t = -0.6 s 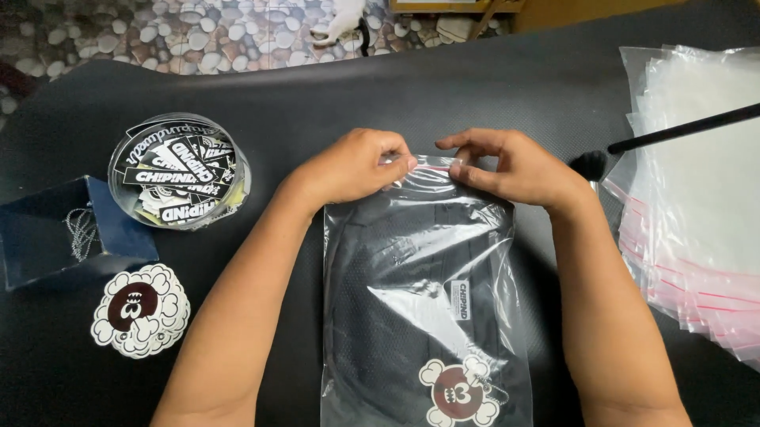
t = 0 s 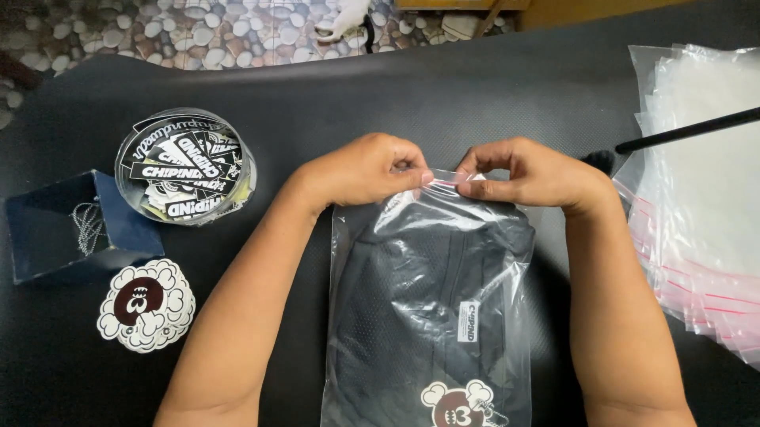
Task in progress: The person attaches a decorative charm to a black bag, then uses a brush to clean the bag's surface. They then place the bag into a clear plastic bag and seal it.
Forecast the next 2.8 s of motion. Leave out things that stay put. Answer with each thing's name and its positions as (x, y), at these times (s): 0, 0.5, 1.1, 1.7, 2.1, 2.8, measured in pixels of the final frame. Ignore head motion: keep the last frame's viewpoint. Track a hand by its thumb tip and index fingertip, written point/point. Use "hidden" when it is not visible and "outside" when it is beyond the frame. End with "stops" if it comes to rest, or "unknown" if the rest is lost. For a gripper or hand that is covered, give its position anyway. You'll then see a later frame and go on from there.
left hand: (424, 173)/(423, 181) (424, 178)/(422, 185) (416, 181)/(414, 185) (413, 180)/(397, 182) (410, 178)/(399, 182) (395, 184)/(396, 189)
right hand: (463, 191)/(460, 190) (452, 184)/(457, 189) (447, 188)/(450, 188) (442, 181)/(448, 186) (438, 183)/(440, 184) (436, 186)/(441, 191)

